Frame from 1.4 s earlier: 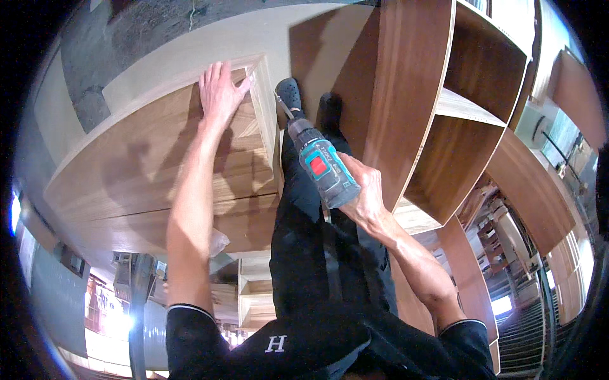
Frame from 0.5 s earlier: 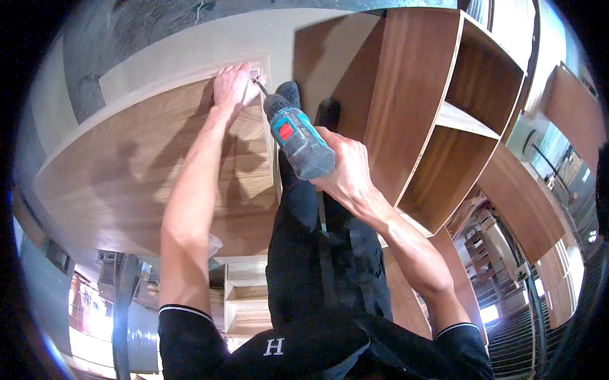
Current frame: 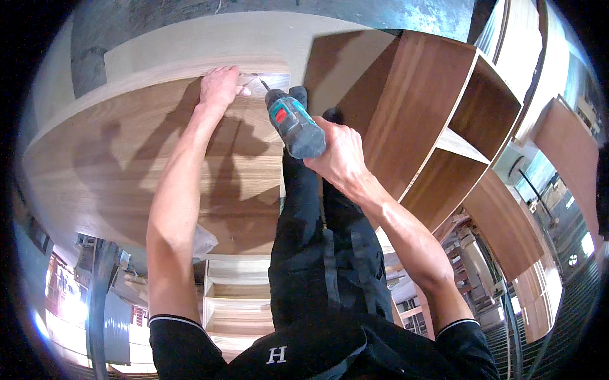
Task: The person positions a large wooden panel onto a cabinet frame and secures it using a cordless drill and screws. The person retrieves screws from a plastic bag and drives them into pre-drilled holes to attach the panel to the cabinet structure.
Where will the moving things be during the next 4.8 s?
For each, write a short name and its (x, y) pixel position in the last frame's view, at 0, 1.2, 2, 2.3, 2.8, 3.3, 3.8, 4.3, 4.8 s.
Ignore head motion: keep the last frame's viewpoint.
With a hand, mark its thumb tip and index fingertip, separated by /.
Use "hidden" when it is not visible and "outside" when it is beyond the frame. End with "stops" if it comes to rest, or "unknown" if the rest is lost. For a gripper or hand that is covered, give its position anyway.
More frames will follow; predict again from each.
teal cordless drill: (294, 123) (270, 117) (293, 119) (291, 109) (291, 106) (265, 118) (277, 103) (277, 97) (285, 90)
left hand: (242, 89)/(233, 74) (240, 79)/(241, 75) (248, 79)/(248, 74) (249, 77)/(248, 74) (255, 88)/(255, 74) (265, 85)/(267, 75) (259, 75)/(262, 63) (263, 70)/(266, 67) (260, 81)/(256, 71)
right hand: (306, 148)/(311, 132) (295, 139)/(300, 123) (307, 147)/(300, 118) (309, 136)/(304, 110) (310, 131)/(304, 105) (293, 130)/(296, 108) (298, 122)/(300, 99) (295, 118)/(301, 92) (306, 104)/(302, 77)

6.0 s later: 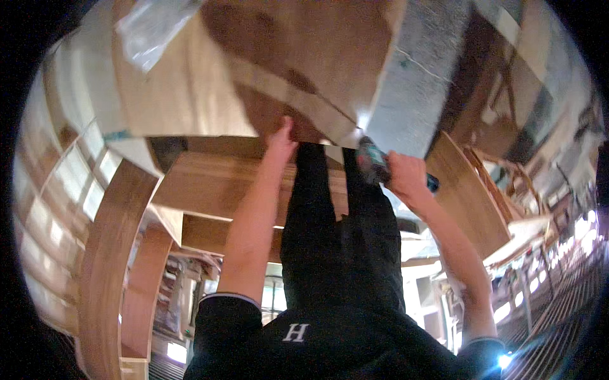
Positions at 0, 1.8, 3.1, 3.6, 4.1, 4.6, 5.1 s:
teal cordless drill: (374, 161) (364, 162) (545, 120) hidden hidden hidden hidden
left hand: (283, 120)/(281, 126) (282, 154)/(278, 154) outside unknown
right hand: (390, 173)/(390, 164) (381, 170)/(384, 164) (519, 126)/(514, 130) (542, 22)/(543, 32) unknown

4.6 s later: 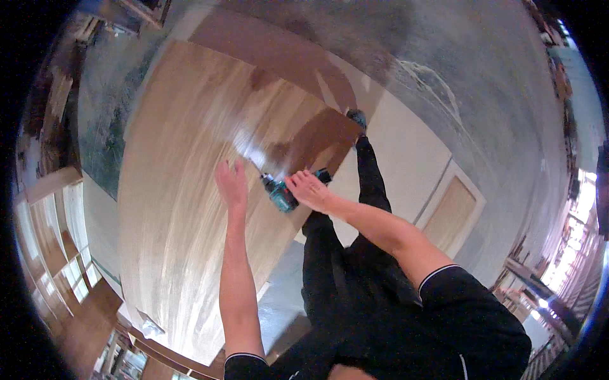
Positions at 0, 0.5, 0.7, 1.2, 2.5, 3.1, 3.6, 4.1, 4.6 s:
teal cordless drill: (284, 192) (266, 190) stops
large wooden panel: (200, 180) (211, 145) (208, 150) (212, 157) (211, 149) (211, 151) (209, 148) (208, 148) (214, 156)
left hand: (239, 161)/(227, 162) (248, 79)/(230, 85) (248, 80)/(235, 85) (249, 79)/(240, 82) (250, 81)/(240, 83) (249, 80)/(236, 83) (248, 86)/(235, 87) (250, 84)/(238, 85) (250, 80)/(236, 81)
right hand: (297, 189)/(291, 180) (344, 136)/(349, 140) (344, 151)/(345, 159) (348, 151)/(354, 161) (346, 152)/(355, 161) (346, 151)/(354, 161) (344, 157)/(352, 163) (349, 154)/(354, 161) (348, 133)/(355, 128)

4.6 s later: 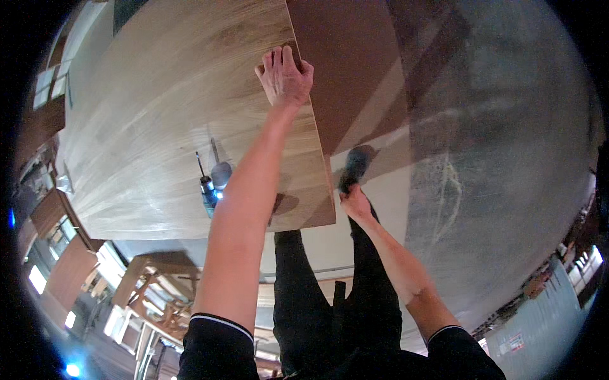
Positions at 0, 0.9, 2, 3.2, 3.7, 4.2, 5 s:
teal cordless drill: (210, 198) (220, 202) (97, 272) (71, 245) (70, 246) (70, 226) (71, 223)
large wooden panel: (186, 123) (81, 201) stops
left hand: (298, 65)/(283, 52) (250, 311)/(246, 313) (118, 283)/(120, 283) (82, 229)/(82, 231) (76, 225)/(77, 227) (81, 207)/(85, 209) (83, 207)/(86, 211)
right hand: (338, 194)/(349, 193) (256, 201)/(251, 175) (107, 271)/(106, 266) (81, 250)/(81, 248) (79, 252)/(78, 246) (78, 231)/(79, 229) (78, 230)/(79, 227)

